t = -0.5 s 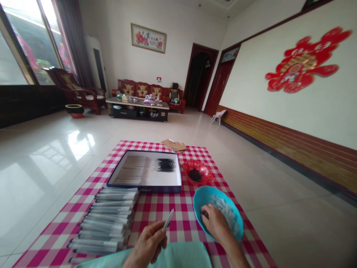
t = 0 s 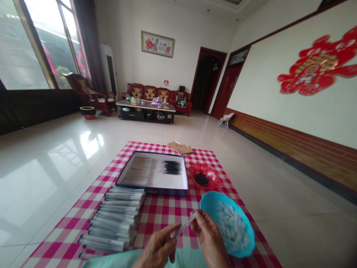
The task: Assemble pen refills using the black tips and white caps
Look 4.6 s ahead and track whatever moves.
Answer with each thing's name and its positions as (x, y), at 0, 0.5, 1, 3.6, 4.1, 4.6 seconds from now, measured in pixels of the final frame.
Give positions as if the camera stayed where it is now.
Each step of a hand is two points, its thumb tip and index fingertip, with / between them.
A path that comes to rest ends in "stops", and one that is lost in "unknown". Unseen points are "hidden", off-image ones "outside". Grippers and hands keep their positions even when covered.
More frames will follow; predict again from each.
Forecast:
translucent white pen cap: (193, 217) (187, 223) (184, 223) hidden hidden hidden
left hand: (178, 237)/(182, 225) (179, 237)/(183, 229) (178, 234)/(176, 252) (143, 176)/(142, 174) (139, 183)/(137, 181) unknown
right hand: (198, 214)/(195, 212) (191, 219)/(189, 217) (186, 222)/(182, 220) unknown

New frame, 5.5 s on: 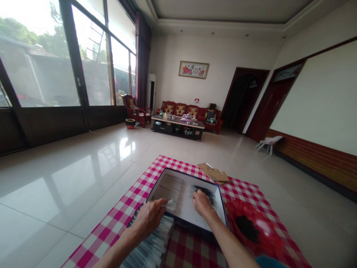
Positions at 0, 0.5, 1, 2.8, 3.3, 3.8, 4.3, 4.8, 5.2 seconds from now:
clear pen barrel: (168, 203) (195, 252) outside hidden hidden outside outside outside outside
black ink refill: hidden (226, 251) outside hidden hidden hidden hidden hidden hidden
small black pen tip: hidden hidden hidden hidden hidden (245, 228) outside outside outside
left hand: (164, 206)/(168, 203) (191, 254)/(201, 242) outside unknown
right hand: (192, 196)/(192, 195) (234, 239)/(239, 221) outside/(268, 259) (238, 223)/(237, 219) (236, 221)/(236, 215) (244, 225)/(241, 221) outside/(225, 265) outside outside

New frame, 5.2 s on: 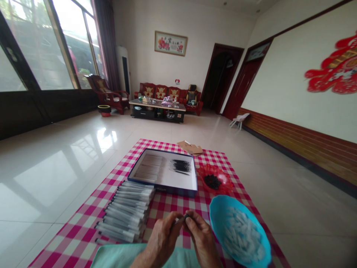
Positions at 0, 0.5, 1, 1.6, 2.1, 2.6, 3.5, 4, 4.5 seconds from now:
clear pen barrel: (178, 220) (178, 221) (177, 222) (178, 224) (178, 224) (177, 226) (177, 225) (179, 205) (168, 207)
small black pen tip: (185, 217) (182, 220) (180, 222) (182, 224) (181, 224) (182, 225) (181, 226) hidden hidden
left hand: (180, 222)/(184, 222) (177, 222)/(180, 227) (175, 221)/(175, 230) (177, 224)/(176, 232) (176, 225)/(175, 234) (176, 226)/(175, 234) (176, 228)/(175, 236) (175, 219)/(179, 218) (174, 209)/(174, 203)
right hand: (188, 218)/(185, 213) (183, 221)/(181, 218) (183, 222)/(180, 221) (184, 224)/(181, 225) (185, 222)/(182, 227) (184, 223)/(181, 228) (185, 221)/(181, 235) (194, 213)/(186, 227) (171, 226)/(158, 250)

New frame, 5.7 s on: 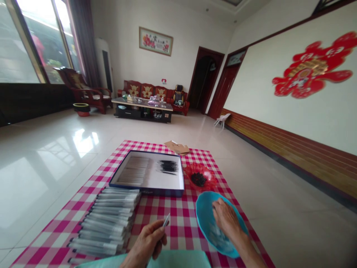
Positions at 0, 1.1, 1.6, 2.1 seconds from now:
clear pen barrel: (165, 226) (172, 235) (170, 232) (167, 232)
left hand: (169, 225)/(170, 228) (174, 237)/(178, 232) (173, 232)/(173, 248) (167, 231)/(168, 245)
right hand: (215, 206)/(213, 209) (180, 217)/(180, 228) (179, 220)/(173, 219) (175, 220)/(170, 221)

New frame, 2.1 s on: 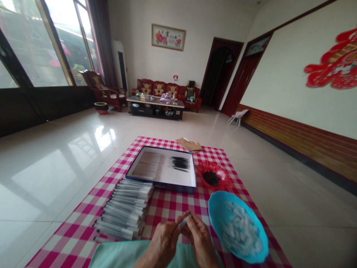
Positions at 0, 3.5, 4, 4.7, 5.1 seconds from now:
clear pen barrel: hidden (150, 171) (147, 187) (160, 193) (177, 216)
black ink refill: hidden (176, 167) (177, 170) (179, 174) (198, 203)
left hand: (179, 225)/(180, 239) (150, 172)/(154, 170) (146, 189)/(150, 187) (160, 194)/(165, 197) (177, 218)/(182, 212)
right hand: (187, 216)/(182, 216) (180, 170)/(176, 169) (174, 168)/(175, 164) (178, 170)/(179, 166) (205, 200)/(215, 189)

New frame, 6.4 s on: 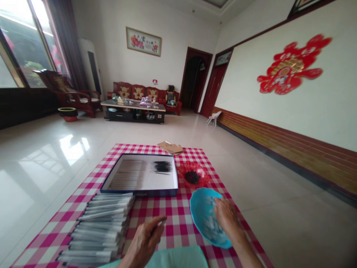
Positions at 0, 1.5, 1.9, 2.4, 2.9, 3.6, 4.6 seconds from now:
clear pen barrel: (162, 223) (161, 222) (157, 221) (156, 224) (154, 228) (162, 234) (157, 236)
small black pen tip: hidden hidden hidden hidden (184, 174) (170, 222) (164, 232)
right hand: (217, 204)/(212, 200) (173, 230)/(167, 221) (186, 188)/(183, 188) (184, 176)/(185, 172) (186, 174)/(182, 172) (172, 222)/(171, 217) (164, 233)/(162, 232)

